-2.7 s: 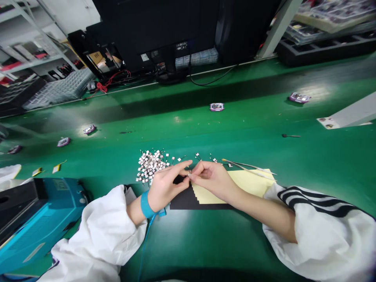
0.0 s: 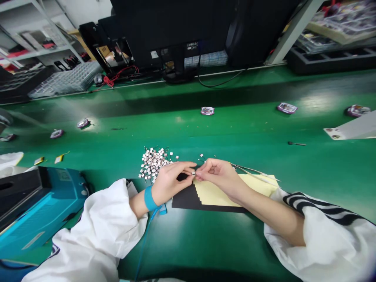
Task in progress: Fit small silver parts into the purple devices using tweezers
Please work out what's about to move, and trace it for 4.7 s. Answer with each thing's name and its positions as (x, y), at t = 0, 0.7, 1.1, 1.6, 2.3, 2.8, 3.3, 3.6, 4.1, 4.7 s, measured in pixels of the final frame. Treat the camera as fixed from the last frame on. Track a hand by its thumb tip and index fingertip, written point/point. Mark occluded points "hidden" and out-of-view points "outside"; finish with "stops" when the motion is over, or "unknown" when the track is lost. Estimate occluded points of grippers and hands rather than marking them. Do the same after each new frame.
small silver part: hidden hidden (190, 167) (192, 167) (194, 170) (195, 171) (204, 156) hidden hidden hidden
left hand: (193, 176)/(197, 167) (179, 160)/(179, 159) (192, 169)/(190, 166) (191, 170)/(193, 163) (192, 174)/(193, 167) (191, 175)/(192, 168) (177, 163)/(183, 157) (178, 163)/(179, 164) (190, 169)/(195, 165) (190, 172)/(195, 163)
right hand: (196, 175)/(204, 176) (196, 186)/(196, 179) (196, 186)/(196, 186) (197, 171)/(198, 172) (196, 174)/(197, 175) (198, 174)/(204, 172) (203, 166)/(204, 161) (194, 187)/(195, 182) (195, 187)/(196, 188) (196, 170)/(196, 172)

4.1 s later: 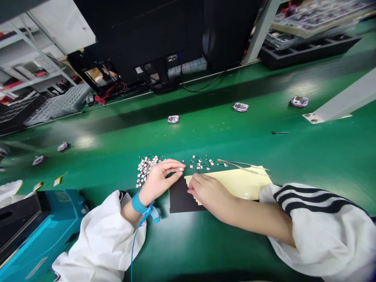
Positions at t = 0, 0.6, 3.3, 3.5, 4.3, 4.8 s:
small silver part: hidden hidden hidden (180, 166) (184, 172) (185, 174)
left hand: (183, 172)/(186, 168) (182, 175)/(186, 166) (178, 163)/(180, 163) (181, 169)/(179, 162) (182, 175)/(184, 169) (184, 179)/(184, 169)
right hand: (191, 189)/(193, 190) (187, 172)/(188, 174) (187, 186)/(189, 186) (188, 172)/(191, 172) (185, 176)/(188, 178) (186, 176)/(194, 176)

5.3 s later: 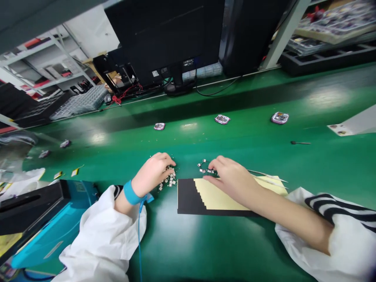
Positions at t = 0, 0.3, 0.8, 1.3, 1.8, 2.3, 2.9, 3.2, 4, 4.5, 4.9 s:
small silver part: hidden hidden hidden (188, 169) (196, 176) (197, 176) (197, 178) (197, 178) hidden hidden hidden
left hand: (174, 169)/(176, 166) (176, 175)/(177, 173) (178, 173)/(179, 174) (189, 169)/(187, 168) (194, 176)/(196, 174) (195, 177)/(199, 174) (195, 180)/(200, 175) (195, 180)/(198, 175) (180, 170)/(182, 171) (190, 172)/(192, 171) (192, 171)/(199, 170)
right hand: (206, 175)/(210, 170) (204, 197)/(203, 193) (204, 197)/(204, 198) (198, 182)/(200, 184) (199, 180)/(201, 180) (200, 180)/(201, 179) (197, 183)/(200, 182) (199, 178)/(206, 179) (200, 197)/(197, 189) (200, 196)/(197, 191) (196, 185)/(199, 183)

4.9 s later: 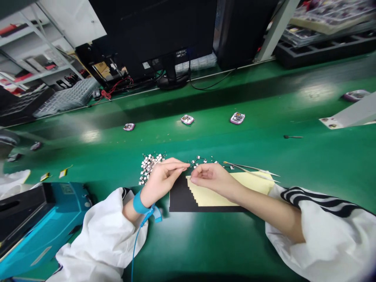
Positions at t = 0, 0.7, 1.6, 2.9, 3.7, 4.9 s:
small silver part: (188, 166) (190, 175) (195, 171) hidden hidden hidden
left hand: (185, 169)/(192, 167) (188, 179)/(195, 167) (180, 172)/(182, 164) (190, 179)/(190, 172) (191, 180)/(191, 172) (169, 171)/(174, 169)
right hand: (189, 183)/(192, 181) (190, 179)/(193, 178) (194, 170)/(200, 170) (192, 179)/(195, 180) (192, 181)/(195, 181) (198, 174)/(203, 175)

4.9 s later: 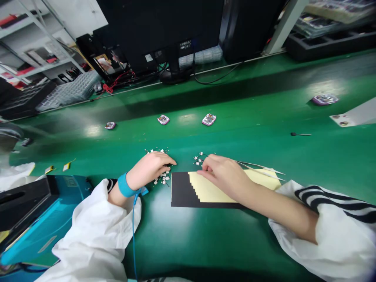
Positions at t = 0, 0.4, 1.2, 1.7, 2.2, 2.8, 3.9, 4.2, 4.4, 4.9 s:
metal tweezers with yellow end: (257, 168) (257, 168) (257, 168) (257, 168) (257, 168) (257, 168) (257, 168) (255, 165) (254, 162) (236, 131)
purple device with open circuit board: (209, 120) (209, 120) (209, 120) (209, 120) (209, 120) (209, 120) (209, 120) (209, 120) (209, 120) (179, 120)
small silver part: hidden hidden (190, 164) (190, 169) (192, 170) (192, 171) hidden hidden hidden hidden
left hand: (171, 166)/(176, 165) (172, 167)/(179, 167) (189, 168)/(192, 163) (190, 170)/(193, 166) (191, 176)/(190, 176) (193, 176)/(192, 173) (192, 163)/(192, 163) (201, 177)/(199, 150) (190, 155)/(184, 123) (182, 125)/(175, 118)
right hand: (200, 170)/(205, 171) (194, 191)/(193, 186) (192, 176)/(195, 176) (195, 172)/(196, 173) (194, 173)/(195, 173) (193, 177)/(195, 176) (238, 166)/(239, 159) (254, 168)/(255, 166) (253, 160)/(255, 161) (230, 140)/(229, 138)

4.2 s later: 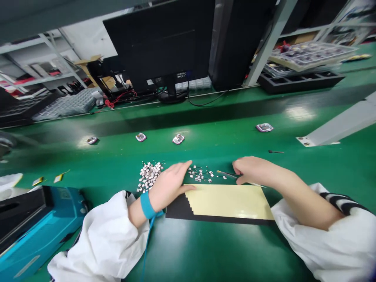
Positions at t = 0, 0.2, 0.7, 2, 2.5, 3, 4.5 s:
metal tweezers with yellow end: (241, 178) (239, 176) (223, 149) (230, 146) stops
purple device with open circuit board: (92, 140) (92, 140) (92, 140) (84, 140) (89, 143) (119, 144) (148, 143)
purple device with open circuit board: (140, 137) (140, 137) (140, 137) (140, 137) (140, 137) (140, 137) (151, 137)
purple device with open circuit board: (178, 139) (178, 139) (176, 137) (161, 137) stops
left hand: (195, 189)/(193, 164) (185, 168)/(180, 140) (178, 140)/(172, 134) (105, 138)/(98, 135) (109, 142)/(106, 140) (119, 144)/(116, 130) (149, 151)/(149, 138)
right hand: (241, 181)/(241, 179) (239, 174)/(241, 175) (219, 156)/(218, 154) (216, 157)/(216, 158) unknown

